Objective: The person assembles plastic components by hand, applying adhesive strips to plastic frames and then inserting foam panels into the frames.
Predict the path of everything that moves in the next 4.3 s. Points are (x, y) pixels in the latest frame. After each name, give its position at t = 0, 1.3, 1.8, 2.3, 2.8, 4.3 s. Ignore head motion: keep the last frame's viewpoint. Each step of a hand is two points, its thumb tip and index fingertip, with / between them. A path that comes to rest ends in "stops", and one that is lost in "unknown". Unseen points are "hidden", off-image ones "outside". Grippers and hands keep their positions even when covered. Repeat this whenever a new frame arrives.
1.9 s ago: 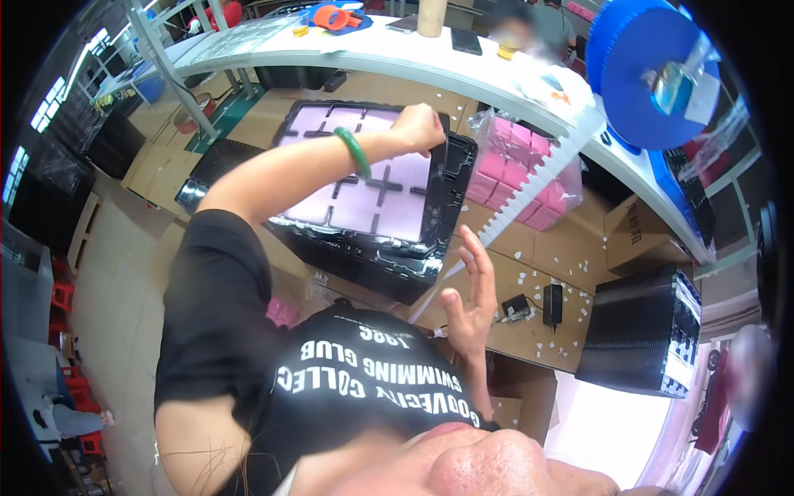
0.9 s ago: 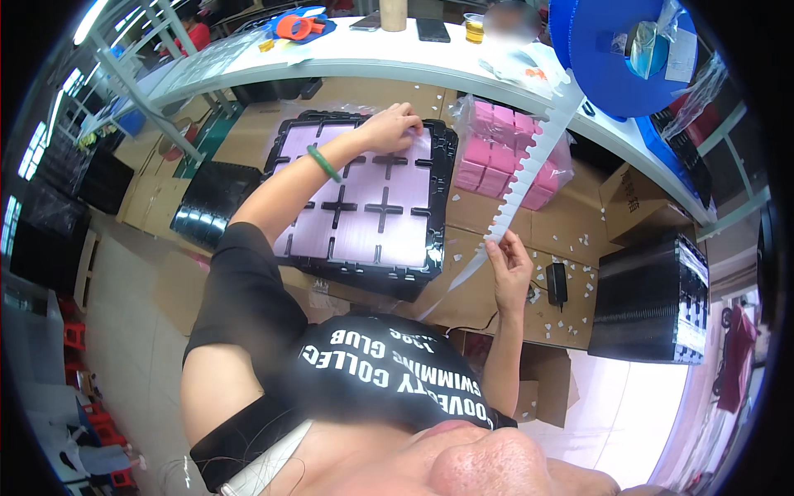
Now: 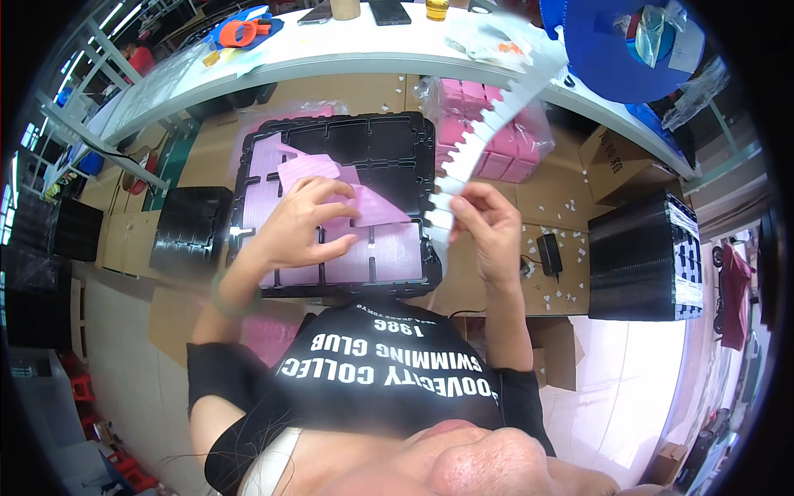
black plastic tray: (335, 202) (335, 202) (335, 202) (346, 194) (349, 203) (356, 205)
pink slotted foam sheet: (335, 217) (331, 193) (331, 193) (339, 193) (345, 206) (357, 218)
white notched adhesive strip: (465, 161) (454, 138) (577, 203) (557, 127) stops
small white adhesive tab: hidden (380, 210) (532, 248) (515, 279) (484, 257) (429, 143)
left hand: (342, 241)/(363, 222) (385, 234)/(373, 237) (517, 222)/(506, 217) (385, 112)/(394, 103) (390, 127)/(388, 121) (374, 154)/(379, 149)
right hand: (453, 204)/(453, 195) (397, 221)/(398, 217) (539, 259)/(537, 253) (524, 284)/(522, 282) (494, 261)/(493, 258) (433, 135)/(436, 129)

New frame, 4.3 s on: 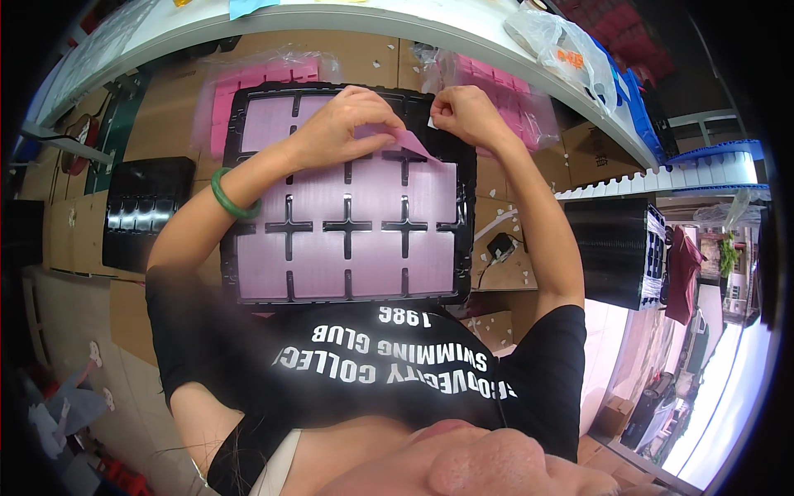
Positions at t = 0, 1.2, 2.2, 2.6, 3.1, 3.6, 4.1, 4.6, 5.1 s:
black plastic tray: (350, 198) (350, 198) (354, 181) (347, 172) (342, 191) (334, 174) (71, 246) (154, 198) (179, 187)
pink slotted foam sheet: (347, 205) (353, 187) (352, 177) (346, 170) (336, 179) (330, 166) (73, 234) hidden hidden
small white adhesive tab: (433, 122) (516, 170) hidden hidden hidden hidden hidden hidden hidden
left hand: (387, 141)/(394, 135) (447, 107)/(444, 101) (282, 83)/(265, 57) (275, 90)/(253, 67) (215, 228)/(216, 215) (209, 221)/(195, 205) (50, 301)/(29, 280) (196, 234)/(190, 217) (200, 232)/(192, 220)
right hand: (440, 114)/(443, 107) (519, 170)/(517, 169) (444, 116)/(455, 90) (441, 99)/(444, 79) (434, 251)/(461, 200) (478, 255)/(508, 225) (480, 258)/(509, 234) (493, 298)/(519, 278) (547, 259)/(565, 238)

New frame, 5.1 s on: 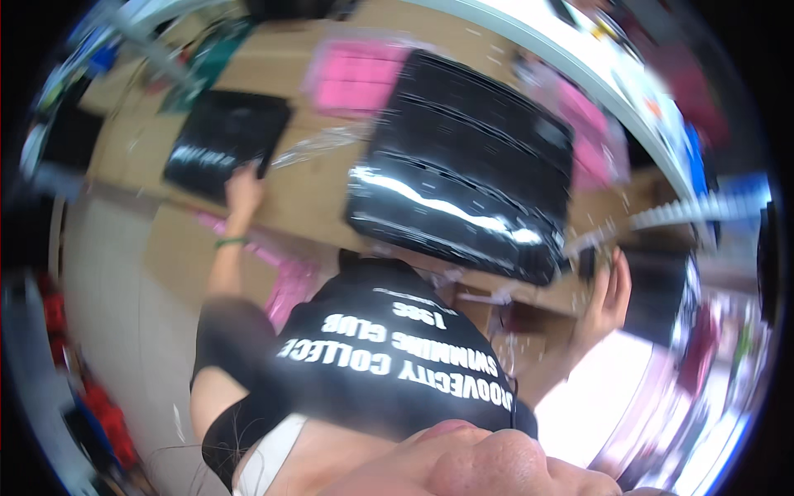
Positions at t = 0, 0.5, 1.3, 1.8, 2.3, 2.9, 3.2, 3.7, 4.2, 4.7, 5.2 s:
white notched adhesive strip: (658, 217) (621, 221) (664, 260) (645, 253) (634, 242) (634, 242) (632, 243) (634, 233) (623, 212) (640, 207) (642, 196)
small white adhesive tab: hidden hidden (548, 236) (525, 234) (525, 234) (532, 239) (521, 223) (522, 224) (571, 292) hidden hidden
left hand: (257, 180)/(253, 167) (568, 281)/(582, 248) (548, 297)/(551, 293) (519, 288)/(523, 283) (518, 285)/(522, 279) (521, 278)/(522, 276) (517, 280)/(515, 279) (515, 275)/(513, 273) (506, 262)/(510, 253) (513, 259)/(520, 251) (507, 249)/(510, 246)
right hand: (603, 271)/(618, 256) (595, 240)/(594, 234) (559, 237)/(559, 231) (537, 229)/(538, 228) (534, 236)/(534, 234) (544, 239)/(546, 237) (528, 228)/(531, 227) (526, 228)/(528, 228) (574, 292)/(576, 291) (545, 264)/(542, 258) (553, 120)/(555, 118)

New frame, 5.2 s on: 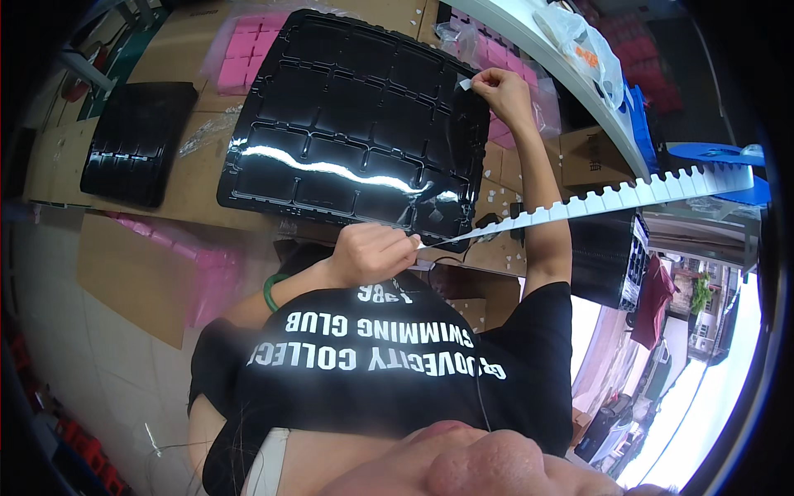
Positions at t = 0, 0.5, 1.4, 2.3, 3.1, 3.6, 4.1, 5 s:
white notched adhesive strip: (589, 205) (583, 207) (583, 204) (586, 203) (626, 224) (622, 229) (628, 241) (591, 274)
left hand: (409, 245)/(411, 243) (408, 247)/(405, 248) (411, 250)/(412, 245) (379, 245)/(383, 232) (408, 252)/(412, 241) (417, 251)/(407, 259) (418, 270)/(423, 264) (418, 317)/(429, 288)
right hand: (473, 84)/(475, 81) (467, 89)/(469, 85) (461, 244)/(455, 228) (365, 26)/(370, 24) (374, 33)/(377, 29) (558, 251)/(557, 249) (511, 264)/(512, 253) (446, 184)/(444, 185)

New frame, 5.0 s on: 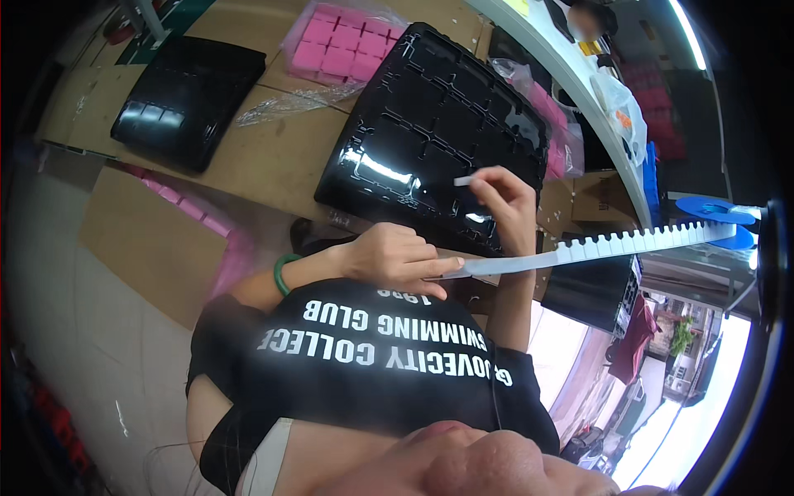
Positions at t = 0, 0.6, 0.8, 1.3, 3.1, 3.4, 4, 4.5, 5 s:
white notched adhesive strip: (583, 250) (622, 213) stops
pink slotted foam sheet: (344, 46) (344, 46) (344, 46) (344, 46) (343, 46) (362, 40) (448, 12) (470, 7) (500, 52)
small white adhesive tab: (463, 181) (392, 166) (391, 169) (391, 176) hidden hidden hidden hidden hidden
left hand: (438, 288)/(453, 261) (344, 247)/(334, 234) (332, 237)/(323, 225) (320, 72)/(316, 71) (343, 85)/(345, 79) (352, 46)/(351, 46) (541, 30)/(544, 25) (565, 70)/(570, 67) (570, 87)/(590, 79)
right hand: (475, 183)/(472, 184) (404, 161)/(404, 156) (405, 166)/(406, 161) (407, 174)/(404, 171) (529, 385)/(536, 386) (530, 362)/(531, 361) (500, 66)/(531, 58) (522, 63)/(558, 66) (543, 90)/(538, 86)

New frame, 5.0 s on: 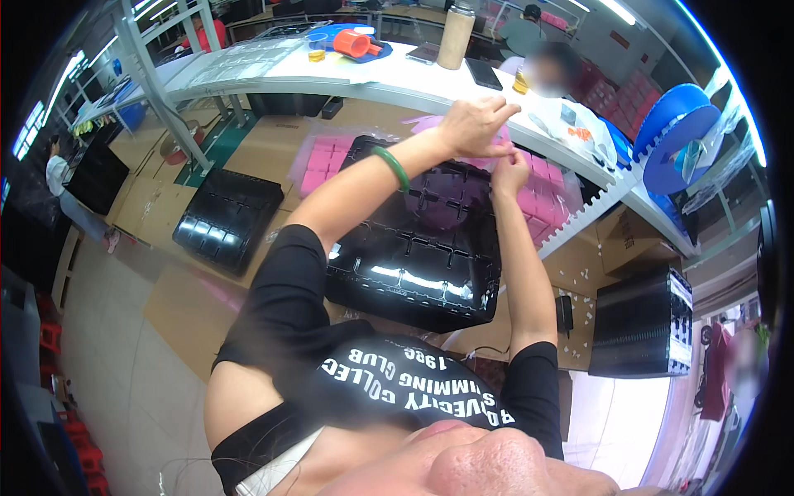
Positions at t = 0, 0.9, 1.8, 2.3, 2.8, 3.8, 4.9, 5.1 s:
pink slotted foam sheet: (447, 134) (474, 143) (460, 131) (458, 134) (448, 195) (427, 206) (495, 220) (498, 242)
left hand: (505, 130)/(514, 113) (482, 149)/(495, 141) (434, 103)/(441, 98) (397, 125)/(408, 120) (363, 215)/(375, 208) (340, 238)/(354, 224) (398, 279)/(414, 266) (417, 302)/(434, 282)
right hand: (504, 149)/(500, 148) (486, 143)/(514, 134) (475, 151)/(488, 130) (529, 166)/(528, 156) (508, 270)/(508, 255) (497, 274)/(491, 259) (507, 298)/(517, 279) (504, 297)/(528, 276)

